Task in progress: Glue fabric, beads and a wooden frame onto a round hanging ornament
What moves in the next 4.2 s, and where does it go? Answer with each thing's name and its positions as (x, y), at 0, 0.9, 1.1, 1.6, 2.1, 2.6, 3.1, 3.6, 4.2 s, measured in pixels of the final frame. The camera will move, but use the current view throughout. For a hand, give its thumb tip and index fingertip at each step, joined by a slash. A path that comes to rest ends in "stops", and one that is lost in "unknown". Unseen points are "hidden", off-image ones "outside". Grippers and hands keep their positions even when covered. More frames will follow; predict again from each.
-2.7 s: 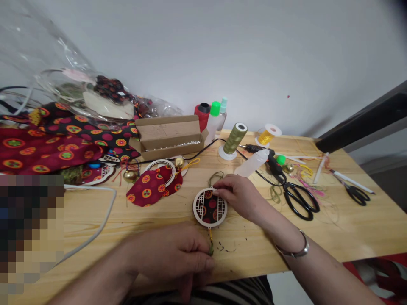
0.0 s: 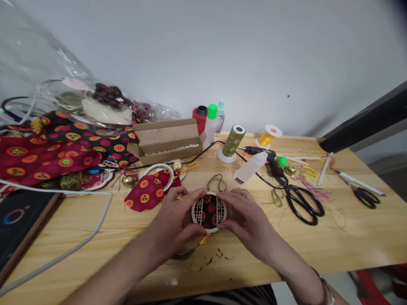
long open cardboard box: (167, 141) (167, 141) (167, 141) (172, 138) (168, 130) (166, 128) (167, 130) (166, 134) (162, 164)
left hand: (203, 224)/(205, 191) (199, 214)/(207, 193) (193, 183)/(200, 167) (178, 144)/(185, 143) (188, 147)/(198, 148) (188, 146)/(192, 151) (186, 145)/(187, 147) (171, 153)/(175, 154) (160, 192)/(176, 184)
right hand: (221, 220)/(215, 196) (237, 203)/(242, 220) (236, 207)/(248, 226) (213, 216)/(208, 220) (191, 210)/(196, 214) (217, 219)/(218, 230) (218, 219)/(218, 229) (211, 208)/(208, 221) (231, 173)/(224, 175)

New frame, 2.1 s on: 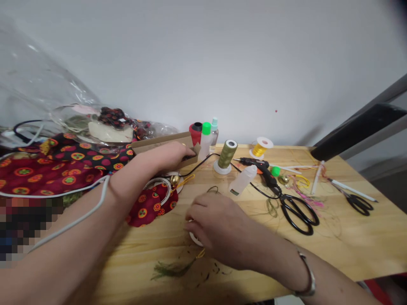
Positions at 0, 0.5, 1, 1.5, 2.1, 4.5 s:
long open cardboard box: (167, 146) (165, 144) (165, 146) (164, 150) (160, 181) hidden
left hand: (185, 161)/(195, 161) (185, 160)/(189, 164) (183, 159)/(184, 161) (168, 168)/(172, 169) (157, 208)/(172, 199) unknown
right hand: (187, 224)/(192, 228) (212, 233)/(214, 243) (213, 232)/(213, 242) (206, 221)/(204, 235) (226, 185)/(217, 188) (209, 183)/(213, 178)

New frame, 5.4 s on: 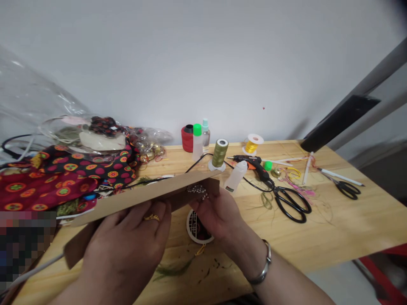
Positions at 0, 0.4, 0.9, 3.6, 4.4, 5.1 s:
long open cardboard box: (145, 206) (145, 205) (146, 207) (154, 158) stops
handful of small white beads: (200, 191) (200, 192) (200, 192) (202, 233) (192, 238) (188, 240)
left hand: (154, 221)/(166, 207) (154, 224)/(167, 209) (157, 226)/(168, 208) (193, 202)/(207, 188) (183, 197)/(211, 189) (181, 198)/(207, 188)

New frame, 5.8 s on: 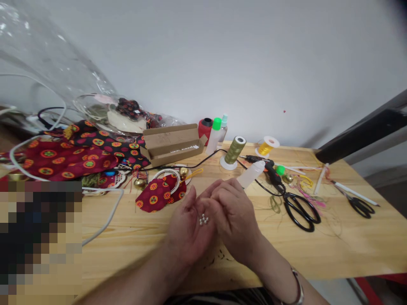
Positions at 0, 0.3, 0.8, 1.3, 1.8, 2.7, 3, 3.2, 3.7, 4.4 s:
handful of small white beads: (203, 219) (205, 224) (206, 226) (194, 217) (177, 207) (181, 210) stops
translucent uncapped glue bottle: (251, 175) (251, 175) (251, 175) (251, 175) (251, 174) (259, 178) (266, 162) (263, 155) (250, 183) (238, 188)
left hand: (199, 188)/(219, 183) (207, 192)/(222, 196) (211, 195)/(226, 200) (201, 190)/(213, 194) (178, 184)/(190, 183) (183, 185)/(196, 186) stops
right hand: (208, 198)/(207, 213) (218, 149)/(206, 151) (231, 127)/(212, 120) (263, 190)/(259, 192) (241, 185)/(246, 176) (260, 195)/(255, 175) (281, 175)/(280, 159) (287, 169)/(277, 153) (264, 172)/(259, 171) (244, 178)/(247, 179)

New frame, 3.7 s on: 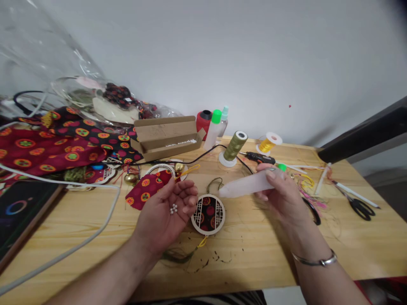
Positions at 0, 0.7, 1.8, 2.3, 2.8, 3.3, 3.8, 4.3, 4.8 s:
translucent uncapped glue bottle: (250, 184) (236, 188) stops
left hand: (177, 182)/(191, 184) (176, 183)/(189, 184) (176, 182)/(188, 186) (175, 182)/(189, 185) (176, 182)/(190, 185) (176, 181)/(189, 185) (174, 181)/(188, 184) (172, 181)/(188, 187) (177, 185)/(181, 178)
right hand: (266, 171)/(260, 170) (243, 177)/(246, 177) (242, 182)/(247, 178) (241, 178)/(246, 178) (242, 176)/(246, 178) stops

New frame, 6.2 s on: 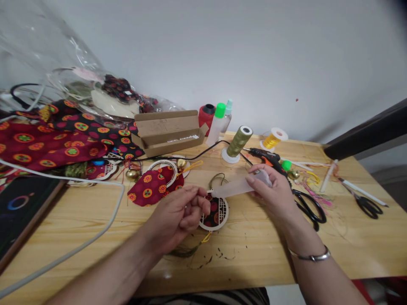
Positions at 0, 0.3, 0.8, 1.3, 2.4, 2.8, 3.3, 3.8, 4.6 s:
translucent uncapped glue bottle: (240, 186) (240, 186) (246, 179) (246, 182) (260, 163) (269, 160) (267, 161) (270, 161) (271, 160)
left hand: (198, 190)/(206, 194) (200, 188)/(207, 188) (190, 184)/(205, 186) (196, 184)/(199, 192) (207, 191)/(204, 185) (211, 190)/(205, 189) (214, 196)/(219, 195) (213, 195)/(218, 193) (211, 194)/(208, 187)
right hand: (246, 177)/(250, 174) (245, 179)/(249, 174) (256, 167)/(259, 179) (257, 169)/(255, 177) (267, 183)/(258, 162) (276, 170)/(261, 163) (275, 169)/(261, 161) (279, 170)/(263, 162) (280, 169)/(263, 161)

